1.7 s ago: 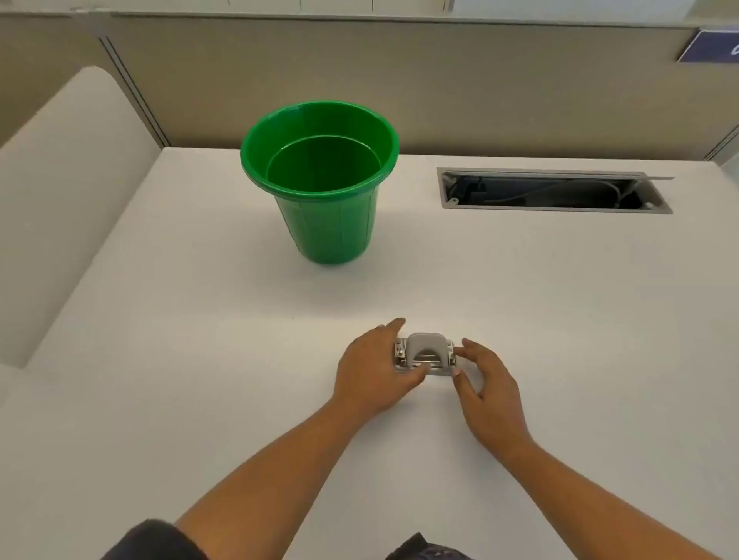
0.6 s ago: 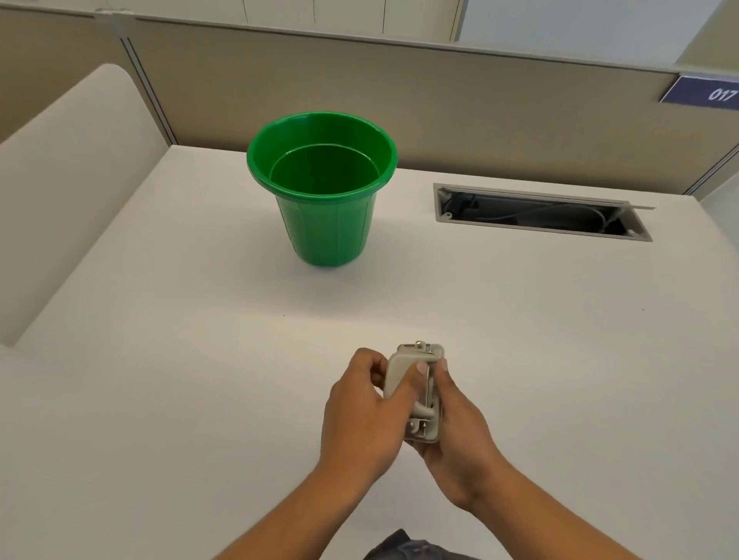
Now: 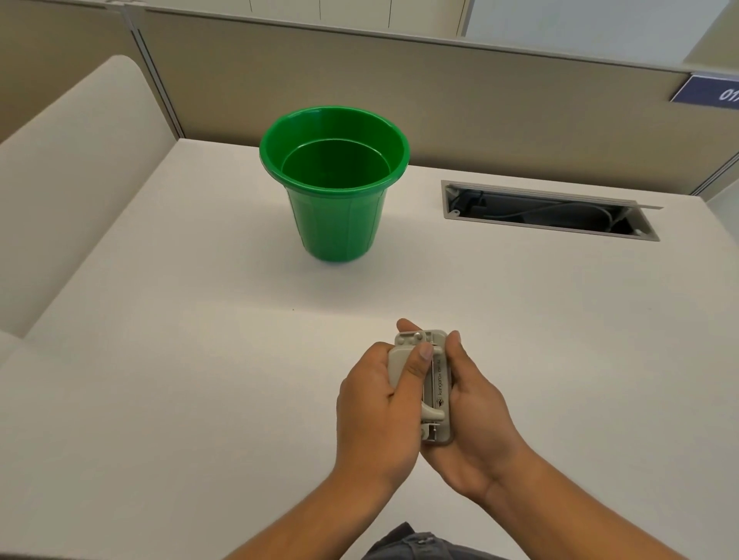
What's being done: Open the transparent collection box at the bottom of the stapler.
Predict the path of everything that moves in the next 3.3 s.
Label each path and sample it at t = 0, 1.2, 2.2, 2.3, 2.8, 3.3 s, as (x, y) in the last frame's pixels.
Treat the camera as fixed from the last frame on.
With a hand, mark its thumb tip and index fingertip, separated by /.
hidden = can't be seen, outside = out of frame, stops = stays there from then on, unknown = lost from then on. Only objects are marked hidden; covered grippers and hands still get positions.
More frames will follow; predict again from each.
gray hole punch (stapler): (423, 387) (412, 359) (404, 368) (398, 367) (395, 370) (352, 341)
transparent plastic collection box: hidden hidden hidden hidden (426, 375) (398, 354)
left hand: (427, 342)/(421, 372) (403, 308)/(405, 344) (395, 314)/(398, 351) (392, 312)/(395, 350) (387, 317)/(396, 351) (333, 297)/(367, 300)
right hand: (452, 333)/(401, 328) (434, 424)/(383, 374) (397, 424)/(379, 373) (401, 388)/(372, 362) (424, 335)/(375, 330) (412, 318)/(359, 316)

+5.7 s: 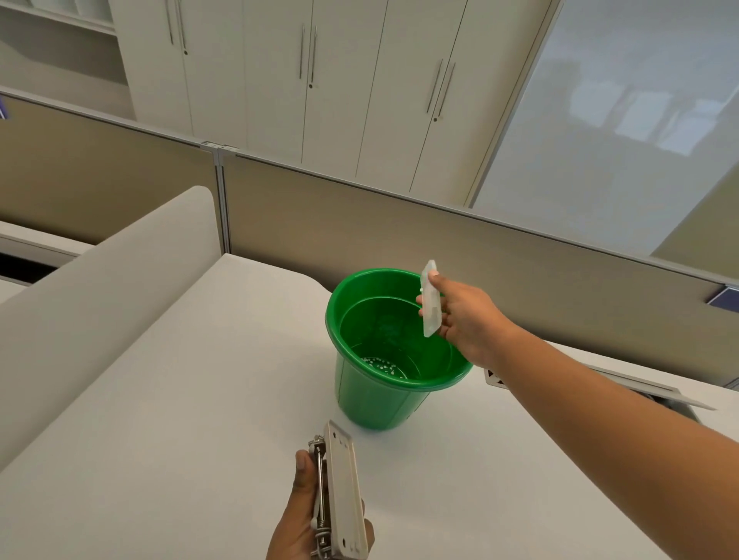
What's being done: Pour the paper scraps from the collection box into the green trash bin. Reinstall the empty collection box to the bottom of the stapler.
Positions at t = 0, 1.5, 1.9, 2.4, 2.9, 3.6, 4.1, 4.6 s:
gray hole punch (stapler): (337, 494) outside outside outside outside outside outside outside
transparent plastic collection box: (431, 299) (507, 310) (568, 546) hidden hidden hidden hidden hidden
left hand: (309, 448)/(356, 471) (350, 527)/(387, 524) (452, 546)/outside outside outside outside outside outside
right hand: (430, 274)/(422, 291) (539, 287)/(491, 290) (605, 516)/(530, 489) outside outside outside outside outside

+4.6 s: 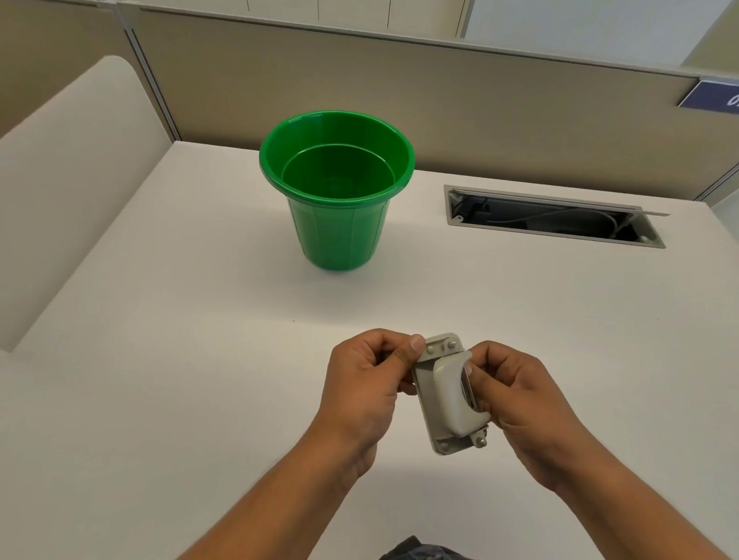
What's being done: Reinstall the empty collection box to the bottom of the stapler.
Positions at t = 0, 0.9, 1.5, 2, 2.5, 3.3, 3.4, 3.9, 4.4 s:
gray hole punch (stapler): (450, 394) (428, 354) (443, 411) (441, 409) (431, 408) (433, 370) stops
left hand: (420, 338)/(426, 354) (389, 340)/(403, 344) (417, 355)/(431, 366) (424, 363)/(433, 386) (427, 388)/(398, 379) (427, 357)/(406, 367) (426, 357)/(407, 370) (432, 357)/(409, 366) (432, 360)/(406, 363)
right hand: (458, 365)/(458, 385) (465, 382)/(449, 354) (494, 349)/(458, 348) (471, 372)/(448, 374) (469, 395)/(448, 394) (449, 362)/(452, 363) (450, 359)/(454, 362) stops

